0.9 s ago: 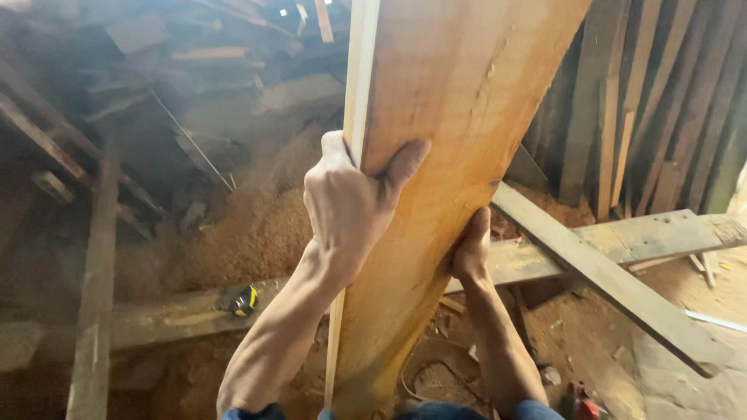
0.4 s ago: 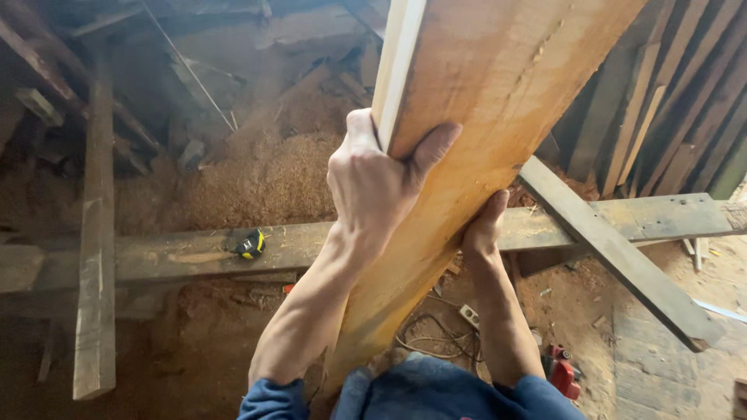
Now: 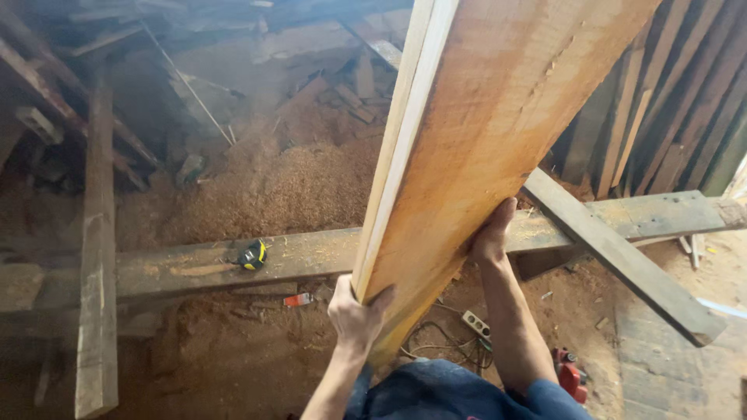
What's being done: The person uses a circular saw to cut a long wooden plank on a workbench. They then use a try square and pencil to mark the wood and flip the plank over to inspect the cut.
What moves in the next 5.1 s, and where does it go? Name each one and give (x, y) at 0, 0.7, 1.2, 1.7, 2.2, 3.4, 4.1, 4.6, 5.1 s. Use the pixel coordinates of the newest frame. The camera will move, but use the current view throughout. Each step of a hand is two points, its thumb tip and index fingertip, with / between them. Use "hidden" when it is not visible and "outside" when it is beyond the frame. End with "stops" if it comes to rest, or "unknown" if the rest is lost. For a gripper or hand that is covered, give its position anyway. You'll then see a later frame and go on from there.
long pale wooden plank: (467, 163) (489, 169) (573, 146) (566, 166) (491, 271) (407, 277) (409, 269) (432, 266) (441, 301)
left hand: (401, 273)/(367, 262) (450, 232)/(408, 228) (560, 160)/(500, 155) (506, 210)/(462, 198) (448, 307)/(406, 292) (402, 260)/(391, 246) (395, 263)/(376, 249) (390, 264)/(380, 259) (399, 325)/(400, 324)
right hand: (515, 205)/(480, 181) (575, 149)/(546, 120) (745, 96)/(711, 61) (673, 159)/(649, 131) (560, 278)/(534, 250) (466, 268)/(431, 241) (456, 264)/(427, 251) (479, 217)/(472, 226) (487, 300)/(488, 296)

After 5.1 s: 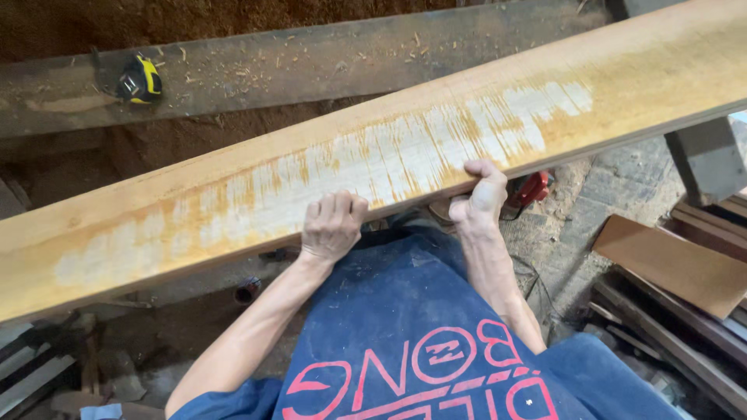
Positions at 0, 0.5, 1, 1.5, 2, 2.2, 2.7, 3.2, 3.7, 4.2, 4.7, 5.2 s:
long pale wooden plank: (414, 146) (426, 168) (411, 165) (371, 105) (344, 117) (338, 116) (259, 117) stops
black and yellow tape measure: (140, 81) (140, 81) (140, 81) (140, 81) (140, 81) (140, 81) (140, 81) (135, 67) (129, 36) (82, 45) (154, 142) (154, 142)
left hand: (350, 203)/(350, 203) (398, 181)/(370, 153) (397, 128)/(357, 139) (341, 63)/(304, 71) (332, 50)/(303, 52) (316, 48)/(299, 44) (208, 84)/(196, 79) (191, 94)/(191, 88) (197, 90)/(198, 86) (182, 93)/(181, 88) (313, 91)/(312, 86) (289, 123)/(285, 117)
right hand: (472, 162)/(475, 152) (460, 192)/(460, 185) (456, 192)/(457, 177) (405, 156)/(406, 144) (414, 148)/(407, 132) (405, 149)/(394, 146) (202, 52)/(197, 37) (172, 74)/(139, 61) (191, 72)/(154, 18) (190, 48)/outside (344, 130)/(344, 102) (334, 157)/(332, 144)

